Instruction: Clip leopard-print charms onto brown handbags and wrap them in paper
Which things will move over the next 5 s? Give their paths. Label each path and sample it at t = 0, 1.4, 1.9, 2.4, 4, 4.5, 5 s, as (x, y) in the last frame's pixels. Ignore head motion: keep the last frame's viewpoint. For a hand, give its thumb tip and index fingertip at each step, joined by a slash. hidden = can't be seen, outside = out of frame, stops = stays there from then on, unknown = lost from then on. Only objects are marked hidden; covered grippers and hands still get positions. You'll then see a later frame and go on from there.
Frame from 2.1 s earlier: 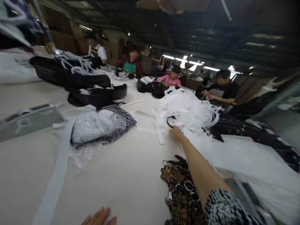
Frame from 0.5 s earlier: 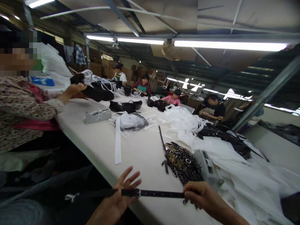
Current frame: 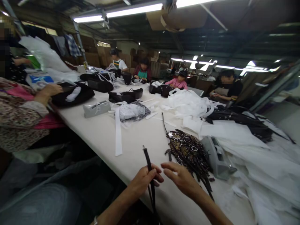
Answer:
black leather strap with clasps: (152, 186) hidden (166, 148) (144, 172) (155, 169) (153, 145) (171, 143)
long white paper sleeve: hidden (176, 117) (127, 131) (79, 177) (138, 163) (160, 147) (164, 144)
curled white paper strip: hidden hidden (156, 117) outside hidden hidden hidden
left hand: (158, 167)/(162, 172) (175, 117)/(175, 117) (116, 134)/(113, 139) outside unknown

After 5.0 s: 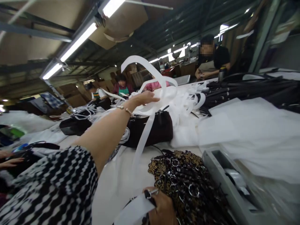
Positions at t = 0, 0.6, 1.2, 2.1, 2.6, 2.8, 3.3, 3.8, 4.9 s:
black leather strap with clasps: (148, 196) outside outside hidden hidden hidden hidden hidden hidden
long white paper sleeve: (134, 211) (143, 192) (77, 213) hidden hidden hidden hidden hidden hidden
right hand: (154, 209)/(142, 196) (150, 196)/(149, 205) (144, 208)/(150, 209) unknown

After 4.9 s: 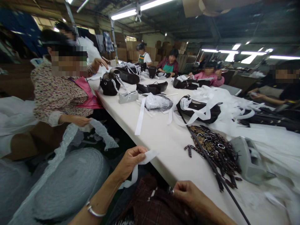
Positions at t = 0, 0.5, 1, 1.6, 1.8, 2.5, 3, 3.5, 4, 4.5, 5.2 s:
black leather strap with clasps: (172, 192) (191, 211) (186, 216) (190, 218) (191, 219) (187, 171) (185, 165) (192, 170) (195, 159) (218, 189) (214, 202)
long white paper sleeve: (136, 170) (140, 169) (143, 172) (147, 175) (149, 174) (125, 185) (129, 185) (124, 182) (154, 163) (127, 179) (122, 177)
left hand: (146, 155)/(145, 157) (145, 161)/(147, 165) (145, 165)/(147, 170) (152, 181)/(156, 177) (155, 180)/(158, 178) (147, 167)/(149, 168) (153, 175)/(158, 175) (148, 160)/(148, 160) (157, 168)/(160, 159) (172, 174)/(170, 154) (170, 175)/(174, 152)
right hand: (171, 193)/(176, 199) (172, 168)/(178, 178) (161, 175)/(163, 182) (167, 172)/(168, 178) (165, 174)/(166, 178) (214, 180)/(179, 172) (183, 159)/(198, 181) (192, 168)/(213, 185) (197, 157)/(207, 167) (185, 163)/(195, 174) (181, 167)/(182, 171)

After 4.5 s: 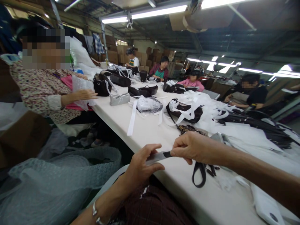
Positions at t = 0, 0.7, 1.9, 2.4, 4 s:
black leather strap with clasps: (197, 169) (194, 180) (170, 170) (176, 157) (170, 166)
long white paper sleeve: (122, 172) (116, 171) (158, 166) (158, 158) (163, 166)
left hand: (162, 164)/(160, 146) (160, 165)/(163, 146) (152, 167)/(152, 168) (158, 163)/(158, 158) (171, 176)/(170, 172)
right hand: (172, 152)/(180, 160) (169, 156)/(170, 160) unknown

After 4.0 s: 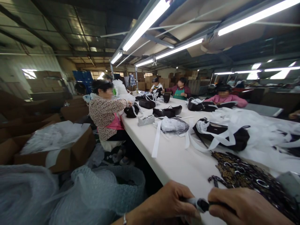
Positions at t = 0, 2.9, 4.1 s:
black leather strap with clasps: (202, 205) (197, 136) (173, 116)
long white paper sleeve: (192, 202) (165, 164) (148, 153)
left hand: (204, 221)/(203, 215) (165, 156)/(166, 162) (160, 123)/(161, 130)

